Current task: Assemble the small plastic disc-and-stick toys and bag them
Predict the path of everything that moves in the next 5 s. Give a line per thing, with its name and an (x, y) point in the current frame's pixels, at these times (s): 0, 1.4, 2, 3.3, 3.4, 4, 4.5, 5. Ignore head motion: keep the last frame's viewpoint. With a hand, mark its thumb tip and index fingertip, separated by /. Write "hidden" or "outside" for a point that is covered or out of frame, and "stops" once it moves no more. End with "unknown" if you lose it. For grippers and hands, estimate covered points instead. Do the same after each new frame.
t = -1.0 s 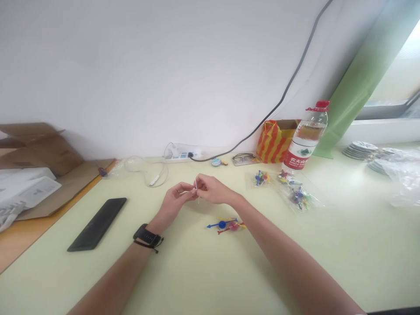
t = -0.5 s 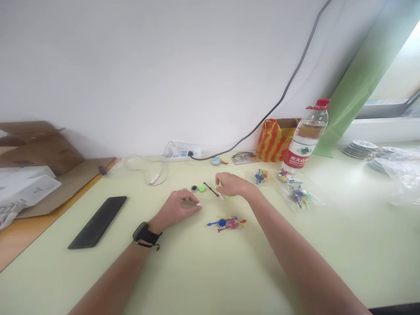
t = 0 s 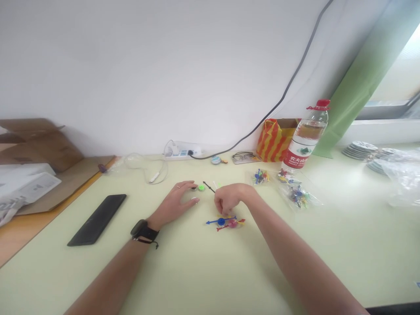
yellow arrow stick: (238, 220) (234, 216) (201, 182) (197, 184) (196, 184) (199, 191) (208, 179) (211, 186)
yellow plastic disc: hidden (234, 215) (201, 180) (197, 184) (197, 184) (199, 185) (199, 191) (199, 195)
left hand: (197, 199)/(198, 189) (195, 197)/(199, 184) (195, 186)/(197, 178) (193, 186)/(194, 185) (193, 187)/(195, 185) (199, 194)/(200, 188) (201, 197)/(200, 194) (200, 199)/(204, 194)
right hand: (227, 218)/(225, 215) (236, 212)/(231, 213) (207, 179)/(206, 177) (193, 192)/(192, 186) (192, 190)/(193, 185) (197, 192)/(197, 189) (207, 184)/(203, 184) (220, 187)/(220, 183)

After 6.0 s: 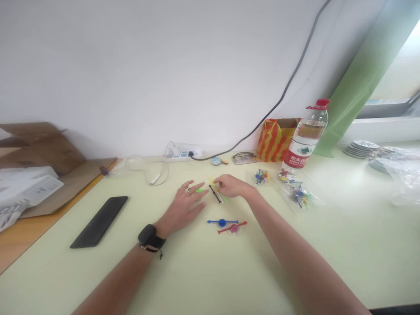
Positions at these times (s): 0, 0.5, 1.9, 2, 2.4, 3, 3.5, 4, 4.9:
blue arrow stick: (222, 222) (222, 222) (210, 191) (208, 187) (200, 191) (225, 194) (219, 196) (211, 199) (211, 199)
blue plastic disc: (222, 222) (222, 222) (211, 189) (208, 187) (199, 190) (190, 207) (188, 205) (188, 201) (188, 201)
red arrow stick: (233, 227) (233, 227) (233, 227) (233, 227) (233, 227) (233, 227) (233, 227) (233, 228) (233, 207)
red plastic disc: (234, 228) (234, 228) (234, 228) (234, 228) (234, 228) (234, 228) (234, 228) (234, 229) (235, 205)
black arrow stick: (215, 193) (214, 194) (207, 192) (207, 192) (207, 192) (207, 192) (204, 192) stops
green arrow stick: (226, 199) (221, 200) (218, 202) (218, 202) (218, 202) (218, 202) (205, 190) (209, 199) (209, 199)
left hand: (204, 205)/(210, 193) (210, 211)/(220, 201) (195, 191)/(199, 182) (196, 191)/(200, 184) (198, 196)/(201, 194) (193, 208)/(193, 207) (192, 200)/(196, 191) (192, 194)/(194, 185) (199, 204)/(204, 187)
right hand: (219, 192)/(213, 189) (218, 195)/(212, 193) (216, 198)/(213, 196) (212, 193)/(210, 191) (200, 192)/(200, 191) (221, 195)/(220, 190) (206, 197)/(205, 190) (236, 232)/(232, 220) (238, 212)/(237, 206)

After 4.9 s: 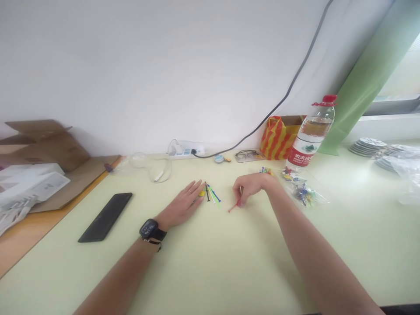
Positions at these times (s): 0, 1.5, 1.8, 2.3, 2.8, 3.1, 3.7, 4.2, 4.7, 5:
red arrow stick: (236, 204) (220, 181) (220, 180) (218, 179) (206, 188) (213, 184) hidden hidden hidden hidden
red plastic disc: (238, 202) hidden hidden hidden (203, 187) (204, 194) (200, 197) stops
green arrow stick: (213, 194) (213, 194) (213, 194) (213, 194) (213, 194) (213, 194) (216, 203) stops
left hand: (202, 200)/(207, 184) (196, 189)/(199, 179) (196, 189)/(199, 179) (195, 187)/(198, 178) (203, 191)/(208, 188) (206, 197)/(205, 199) (204, 200)/(209, 187) (203, 196)/(207, 187) (204, 197)/(207, 189) (212, 206)/(209, 197)
right hand: (242, 209)/(241, 203) (216, 183)/(216, 183) (218, 181)/(217, 178) (216, 182)/(216, 180) (204, 191)/(204, 187) (214, 185)/(214, 183) (210, 193)/(210, 190) (211, 192)/(208, 191) (211, 192)/(210, 188) (212, 190)/(211, 187)

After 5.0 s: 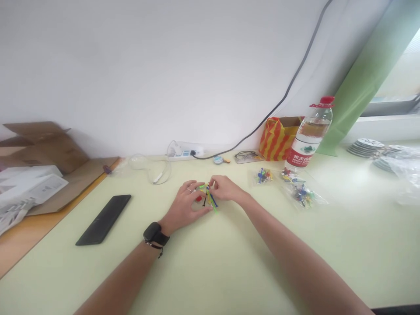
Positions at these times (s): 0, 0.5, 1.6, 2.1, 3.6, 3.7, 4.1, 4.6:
green arrow stick: (213, 204) hidden (207, 199) stops
small clear plastic bag: (264, 176) (264, 176) (264, 176) (264, 176) hidden (254, 183) (235, 195) (223, 201)
left hand: (211, 208)/(208, 199) (214, 209)/(214, 203) (196, 190)/(194, 186) (193, 187)/(192, 181) (196, 185)/(199, 173) (199, 180)/(201, 169) (234, 182)/(231, 173) (231, 185)/(230, 182)

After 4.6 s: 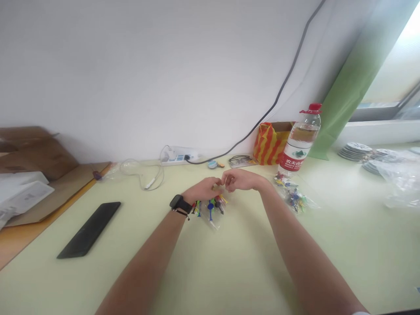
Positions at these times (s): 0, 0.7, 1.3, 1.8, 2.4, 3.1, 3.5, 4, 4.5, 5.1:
small clear plastic bag: (214, 208) (230, 196) (228, 173) (228, 163) hidden hidden hidden hidden hidden hidden
blue arrow stick: hidden (232, 203) (219, 196) (211, 200) (211, 200) (219, 192) (216, 173) (214, 180) (218, 191) (224, 206)
blue plastic disc: hidden (232, 203) (220, 201) (210, 199) (210, 199) (216, 192) (216, 172) (214, 177) (211, 184) (207, 194)
green arrow stick: hidden hidden (220, 194) (214, 208) (214, 208) (214, 208) (214, 208) (214, 208) (214, 208) (216, 205)
black disc-and-stick toy: hidden (234, 196) (244, 213) stops
yellow disc-and-stick toy: hidden (228, 191) (249, 201) stops
left hand: (224, 191)/(223, 188) (224, 184)/(226, 180) (222, 172)/(223, 173) (209, 170)/(208, 176) (210, 194)/(209, 188) (218, 199)/(219, 196) (217, 176)/(220, 173) (216, 183)/(216, 181) (212, 190)/(211, 188) (210, 189)/(212, 188)
right hand: (230, 190)/(224, 186) (231, 182)/(232, 184) (233, 151)/(233, 153) (245, 151)/(242, 151) (228, 169)/(226, 168) (235, 195)/(236, 191) (218, 174)/(215, 173) (215, 183)/(215, 178) (217, 188)/(217, 185) (218, 206)/(221, 205)

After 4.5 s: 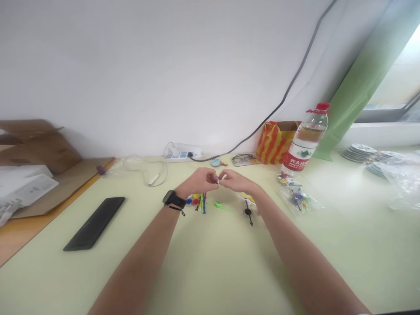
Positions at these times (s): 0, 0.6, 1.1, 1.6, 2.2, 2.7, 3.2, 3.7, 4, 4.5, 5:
blue arrow stick: (224, 188) (229, 203) (229, 203) (229, 203) (229, 203) (229, 203) (229, 203) (231, 205) (225, 198) stops
blue plastic disc: (215, 182) (211, 191) stops
green arrow stick: (219, 206) (220, 202) (221, 167) (225, 169) (238, 214) (238, 217) (234, 210) (229, 203) (227, 198) stops
green plastic disc: (219, 206) (220, 201) (221, 166) (220, 179) (218, 191) stops
white disc-and-stick toy: (248, 200) (248, 200) (248, 200) (248, 200) (248, 200) hidden hidden hidden hidden (246, 201) (239, 183)
left hand: (216, 187)/(215, 186) (214, 186)/(216, 185) (224, 170)/(222, 165) (225, 179)/(220, 177) (220, 196)/(219, 193) (218, 196)/(218, 193) (214, 196)/(218, 192) (217, 196)/(219, 193) (217, 196)/(219, 193) (213, 190)/(213, 182) (216, 181)/(215, 177)
right hand: (221, 186)/(221, 182) (222, 203)/(225, 202) (221, 169)/(224, 174) (223, 175)/(221, 176) (228, 198)/(232, 195) (240, 217)/(238, 208) (235, 203)/(231, 199) (232, 202)/(229, 201) (227, 195)/(226, 193) (251, 207)/(250, 202) (248, 188)/(247, 188)

